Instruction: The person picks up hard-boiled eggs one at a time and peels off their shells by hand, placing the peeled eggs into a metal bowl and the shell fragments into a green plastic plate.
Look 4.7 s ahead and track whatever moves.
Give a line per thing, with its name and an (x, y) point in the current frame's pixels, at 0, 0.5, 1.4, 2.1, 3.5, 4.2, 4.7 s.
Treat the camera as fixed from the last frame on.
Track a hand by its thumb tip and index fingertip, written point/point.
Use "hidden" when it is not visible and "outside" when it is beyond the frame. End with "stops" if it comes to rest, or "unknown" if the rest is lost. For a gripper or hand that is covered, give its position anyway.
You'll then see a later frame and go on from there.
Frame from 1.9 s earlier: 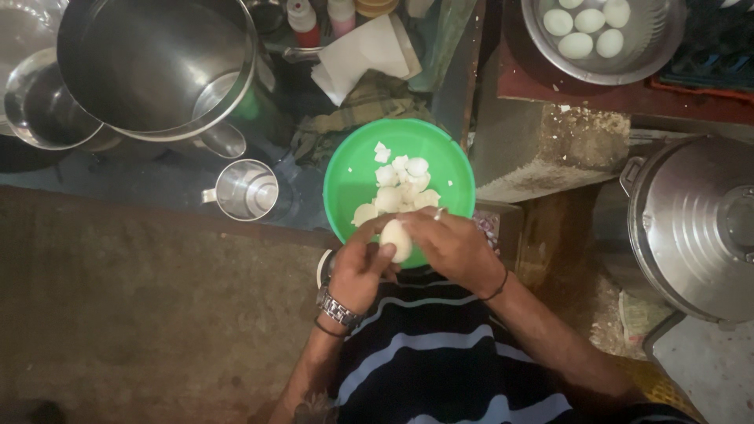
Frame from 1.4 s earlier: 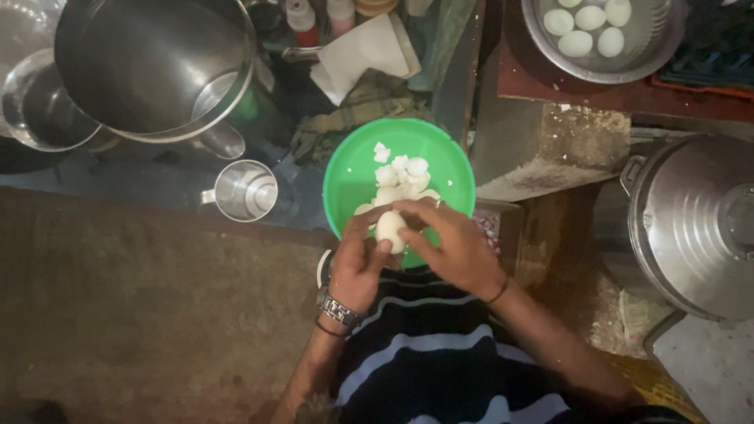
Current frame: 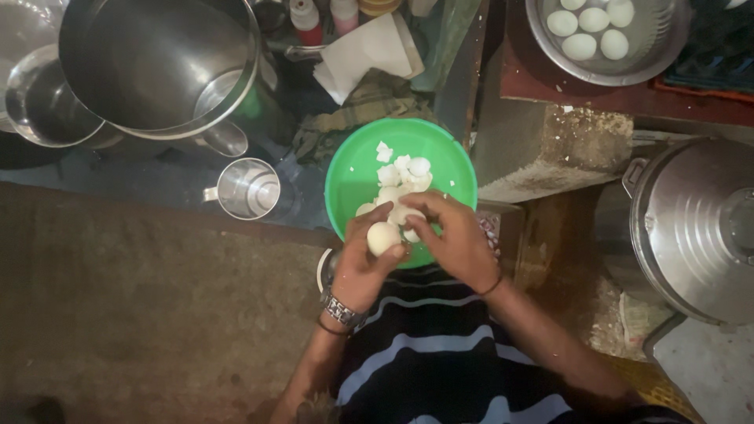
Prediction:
left hand: (402, 247)/(387, 207) (389, 238)/(377, 213) (393, 239)/(382, 212) (384, 234)/(383, 207) (395, 244)/(391, 212) (410, 256)/(397, 214) (415, 256)/(371, 223)
right hand: (406, 221)/(400, 199) (397, 231)/(388, 209) (408, 221)/(397, 207) (411, 219)/(403, 204) (408, 217)/(396, 208) (411, 211)/(408, 194) (397, 234)/(390, 222)

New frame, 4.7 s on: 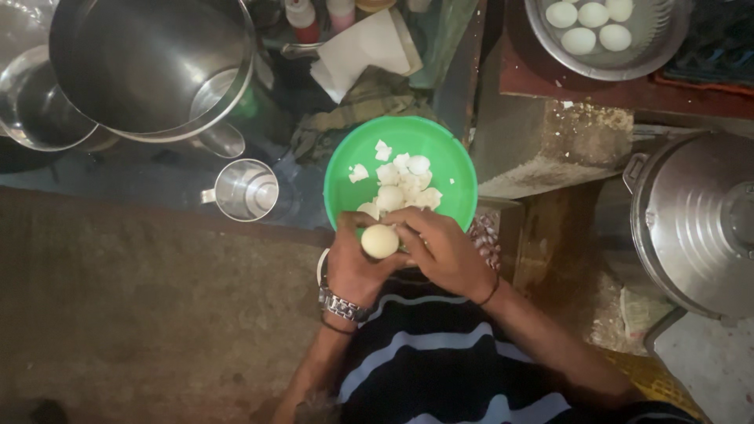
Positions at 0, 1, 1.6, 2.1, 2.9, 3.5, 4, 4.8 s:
hard-boiled egg: (379, 241) (394, 228) (401, 233) (392, 227) (397, 233) (397, 224) (393, 232) (368, 246)
left hand: (414, 255)/(370, 222) (408, 246)/(376, 211) (408, 247)/(384, 216) (396, 239)/(383, 207) (397, 242)/(392, 212) (396, 241)/(388, 206) (399, 247)/(385, 203) (373, 233)/(373, 227)
right hand: (396, 233)/(388, 221) (407, 224)/(396, 199) (418, 214)/(407, 206) (406, 225)/(398, 202) (410, 224)/(404, 206) (412, 215)/(409, 196) (421, 212)/(413, 195) (418, 222)/(413, 216)

